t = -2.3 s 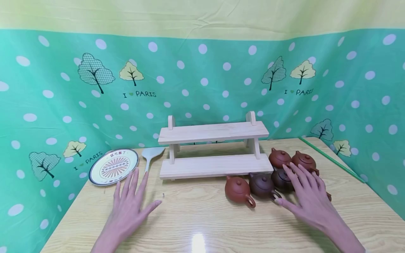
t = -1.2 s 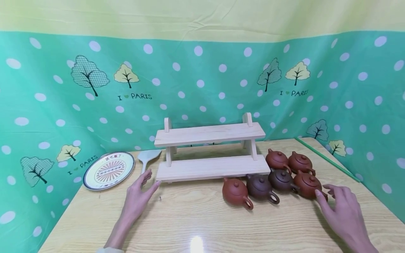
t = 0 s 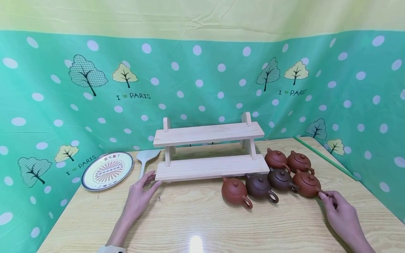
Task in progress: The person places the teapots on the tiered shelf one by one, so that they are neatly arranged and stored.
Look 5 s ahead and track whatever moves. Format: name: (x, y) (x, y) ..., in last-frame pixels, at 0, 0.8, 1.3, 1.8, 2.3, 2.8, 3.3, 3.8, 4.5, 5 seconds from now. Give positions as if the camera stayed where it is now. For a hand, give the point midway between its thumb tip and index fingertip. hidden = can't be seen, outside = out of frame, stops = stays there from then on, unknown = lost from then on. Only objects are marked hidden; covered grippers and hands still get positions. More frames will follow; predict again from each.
reddish-brown clay teapot: (307, 186) (308, 186) (309, 183) (309, 179) (301, 175) (295, 173) (288, 171) (280, 169) (268, 166) (259, 165)
right hand: (324, 195) (326, 195) (326, 193) (326, 189) (319, 185) (313, 183) (306, 181) (296, 179) (284, 175) (275, 174)

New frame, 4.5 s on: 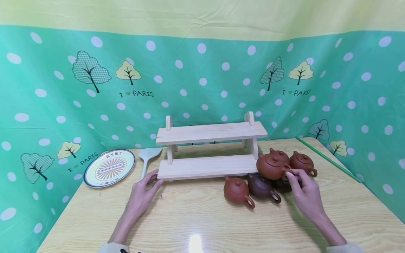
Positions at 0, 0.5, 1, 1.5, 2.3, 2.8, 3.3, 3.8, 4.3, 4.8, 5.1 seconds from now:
reddish-brown clay teapot: (271, 167) (262, 165) (256, 163) (251, 160) (243, 157) (238, 155) (231, 151) (226, 148) (222, 146) (219, 145) (217, 143)
right hand: (287, 176) (278, 174) (271, 171) (265, 168) (257, 162) (251, 160) (244, 157) (238, 154) (234, 152) (232, 150) (228, 147)

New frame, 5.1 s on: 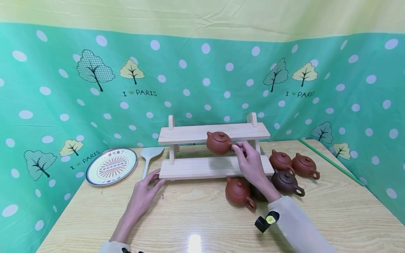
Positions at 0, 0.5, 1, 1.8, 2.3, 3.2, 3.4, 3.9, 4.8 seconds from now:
reddish-brown clay teapot: (220, 143) (215, 140) (210, 137) (203, 132) (200, 130) stops
right hand: (231, 148) (226, 144) (221, 141) (212, 136) (207, 134) (204, 131) (208, 131) (219, 138) (245, 151)

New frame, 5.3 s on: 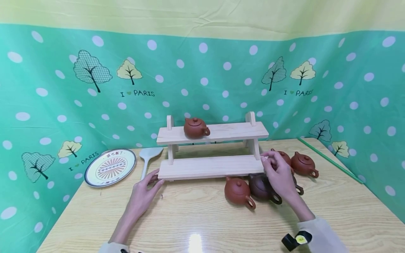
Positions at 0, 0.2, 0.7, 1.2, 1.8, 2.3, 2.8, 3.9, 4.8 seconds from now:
right hand: (261, 157) (268, 160) (282, 167) (296, 174) (301, 180) (304, 185) (301, 189) (296, 193) (297, 192)

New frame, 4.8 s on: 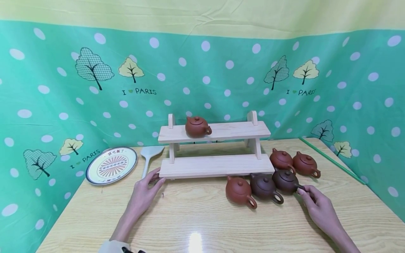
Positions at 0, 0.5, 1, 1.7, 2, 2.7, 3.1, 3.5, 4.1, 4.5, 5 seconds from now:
dark purple clay teapot: (285, 181) (286, 181) (287, 180) (287, 177) (287, 176) (279, 168) (273, 164) (266, 159) (260, 155) (255, 152) (251, 147)
right hand: (298, 192) (300, 192) (302, 191) (303, 189) (303, 188) (294, 180) (289, 175) (282, 170) (274, 165) (270, 161) (264, 158)

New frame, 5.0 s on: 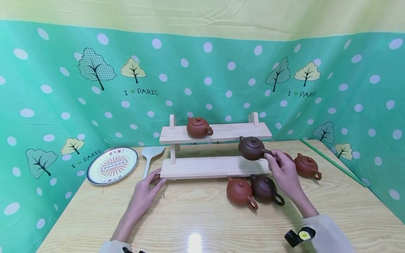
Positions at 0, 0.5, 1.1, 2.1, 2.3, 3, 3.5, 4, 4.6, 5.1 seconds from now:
dark purple clay teapot: (252, 148) (248, 145) (243, 140) (233, 134) (231, 132) (226, 130) (224, 128) stops
right hand: (266, 159) (262, 155) (255, 148) (244, 141) (242, 139) (235, 135) (232, 134) (231, 133) (233, 133) (241, 138)

